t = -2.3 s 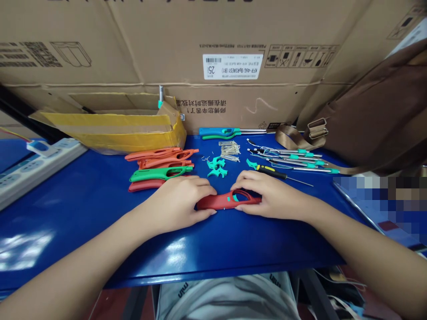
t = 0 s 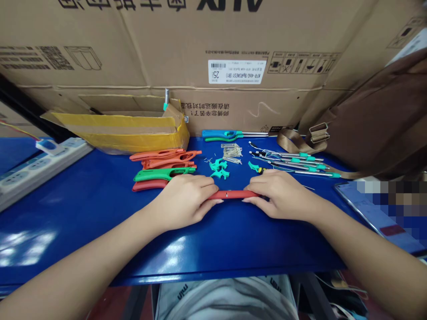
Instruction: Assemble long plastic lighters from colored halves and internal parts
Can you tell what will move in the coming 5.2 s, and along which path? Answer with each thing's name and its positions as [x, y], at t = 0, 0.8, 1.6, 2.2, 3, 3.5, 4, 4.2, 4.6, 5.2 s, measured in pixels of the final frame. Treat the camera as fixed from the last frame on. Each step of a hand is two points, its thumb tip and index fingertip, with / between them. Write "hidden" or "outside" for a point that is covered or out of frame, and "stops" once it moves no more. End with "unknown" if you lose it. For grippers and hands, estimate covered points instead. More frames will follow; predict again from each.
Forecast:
red lighter body with metal nozzle: [232, 196] [230, 189] [233, 194] [230, 199] [219, 184] [220, 190] [221, 193] [221, 194] [226, 193] [238, 197]
red lighter shell half: [230, 194] [226, 187] [227, 193] [227, 198] [212, 183] [213, 190] [214, 191] [214, 193] [216, 191] [231, 198]
left hand: [222, 200]/[213, 199] [223, 177]/[219, 194] [223, 201]/[230, 194] [224, 206]/[224, 202] [214, 189]/[201, 195] [220, 195]/[202, 201] [228, 197]/[216, 211] [225, 199]/[208, 209] [228, 191]/[216, 203] [225, 201]/[228, 189]
right hand: [245, 198]/[246, 197] [237, 200]/[230, 181] [246, 198]/[242, 197] [237, 206]/[245, 206] [246, 186]/[240, 186] [243, 192]/[243, 194] [245, 193]/[244, 195] [247, 194]/[245, 199] [246, 193]/[250, 199] [253, 182]/[262, 181]

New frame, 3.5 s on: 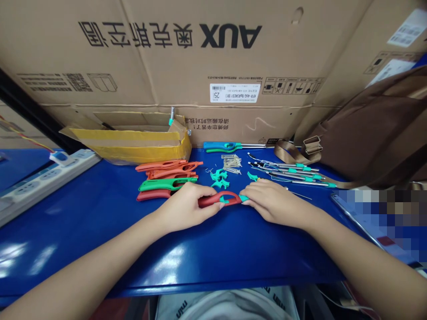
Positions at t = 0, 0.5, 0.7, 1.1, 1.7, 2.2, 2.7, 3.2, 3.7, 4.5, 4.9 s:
red lighter body with metal nozzle: [222, 200] [222, 203] [223, 204] [227, 202] [239, 207] [240, 211] stops
red lighter shell half: [215, 199] [215, 201] [215, 203] [217, 200] [232, 207] [234, 213] stops
black and yellow screwdriver: [267, 182] [267, 182] [267, 182] [267, 182] [267, 182] [266, 168] [250, 170] [236, 179] [247, 170] [263, 172] [261, 174]
left hand: [221, 205]/[204, 210] [229, 206]/[218, 220] [226, 209]/[209, 219] [228, 201]/[217, 212] [226, 211]/[229, 198] [217, 220]/[222, 207] [230, 227]/[226, 201] [231, 228]/[226, 187] [232, 225]/[227, 187] [224, 188]/[228, 191] [231, 198]/[229, 197]
right hand: [244, 202]/[243, 204] [245, 203]/[244, 205] [247, 203]/[245, 209] [246, 203]/[251, 209] [252, 192]/[261, 191] [262, 173]/[266, 168] [250, 177]/[246, 165] [239, 186]/[232, 175] [254, 171]/[251, 165] [279, 164]/[270, 166] [277, 164]/[269, 168]

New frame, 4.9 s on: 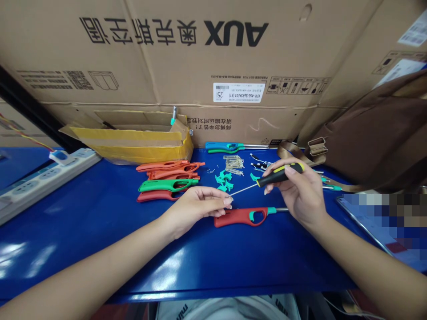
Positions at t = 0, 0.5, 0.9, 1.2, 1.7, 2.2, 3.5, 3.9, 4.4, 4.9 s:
black and yellow screwdriver: [271, 178] [271, 178] [268, 180] [270, 179] [270, 179] [269, 180] [268, 183] [266, 187] [275, 184] [260, 184]
small silver screw: [229, 196] [226, 199] [227, 201] [229, 198] [230, 201] [230, 205] [230, 206] [229, 209] [235, 205] [229, 219]
left hand: [234, 201]/[232, 200] [233, 203]/[231, 209] [230, 197]/[232, 204] [228, 196]/[230, 199] [235, 207]/[234, 207] [233, 208]/[233, 211] [232, 208]/[234, 212] [230, 212]/[234, 216] [228, 225]/[230, 197] [233, 232]/[235, 219]
right hand: [283, 166]/[274, 170] [284, 166]/[276, 170] [281, 169]/[273, 172] [285, 167]/[275, 170] [283, 166]/[276, 170] [280, 166]/[274, 171] [278, 169]/[274, 174] [275, 176]/[268, 177] [289, 168]/[278, 171] [258, 168]/[263, 164]

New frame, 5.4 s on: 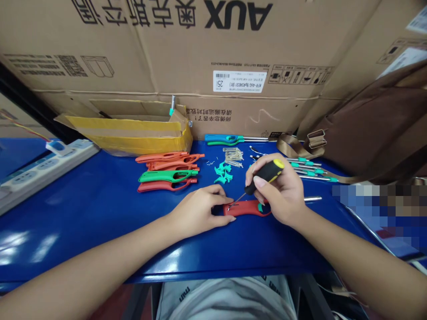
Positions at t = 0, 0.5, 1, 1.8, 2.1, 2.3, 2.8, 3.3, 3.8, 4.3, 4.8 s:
red lighter body with metal nozzle: [251, 208] [251, 208] [250, 208] [251, 208] [250, 208] [250, 208] [250, 208] [250, 208] [248, 209] [243, 209] [242, 210]
black and yellow screwdriver: [258, 181] [256, 185] [254, 185] [257, 186] [257, 187] [255, 188] [256, 187] [256, 187] [253, 185] [252, 186] [257, 192]
right hand: [254, 177]/[257, 173] [252, 183]/[255, 179] [247, 186]/[251, 177] [252, 186]/[255, 175] [251, 188]/[254, 176] [249, 190]/[252, 178] [250, 190]/[252, 177] [250, 188]/[252, 176] [243, 187]/[250, 166] [244, 197]/[247, 170] [242, 197]/[242, 178]

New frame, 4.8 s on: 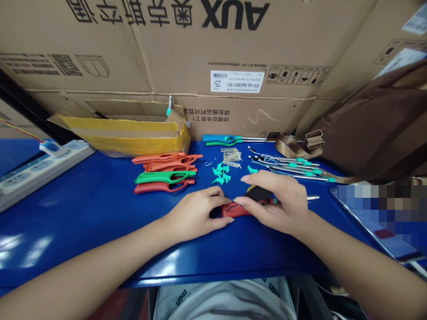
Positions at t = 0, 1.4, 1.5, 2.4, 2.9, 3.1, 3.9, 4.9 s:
red lighter body with metal nozzle: [240, 211] [249, 209] [248, 209] [247, 209] [246, 210] [245, 210] [243, 212] [237, 211]
black and yellow screwdriver: [254, 193] [250, 188] [249, 187] [254, 186] [248, 190] [246, 193] [246, 200] [251, 201]
right hand: [239, 198]/[239, 179] [259, 185]/[244, 157] [249, 193]/[241, 168] [242, 188]/[244, 169] [248, 195]/[242, 171] [246, 197]/[235, 176] [251, 208]/[237, 185] [245, 207]/[237, 189]

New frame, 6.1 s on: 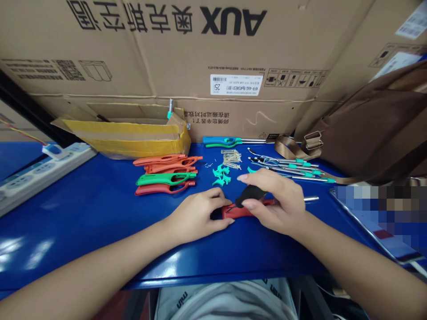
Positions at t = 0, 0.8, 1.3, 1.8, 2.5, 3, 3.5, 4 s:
right hand: [243, 200]/[236, 180] [243, 193]/[240, 172] [255, 198]/[235, 174] [252, 196]/[235, 170] [241, 199]/[229, 177] [247, 202]/[229, 180] [243, 207]/[227, 185] [237, 206]/[231, 183]

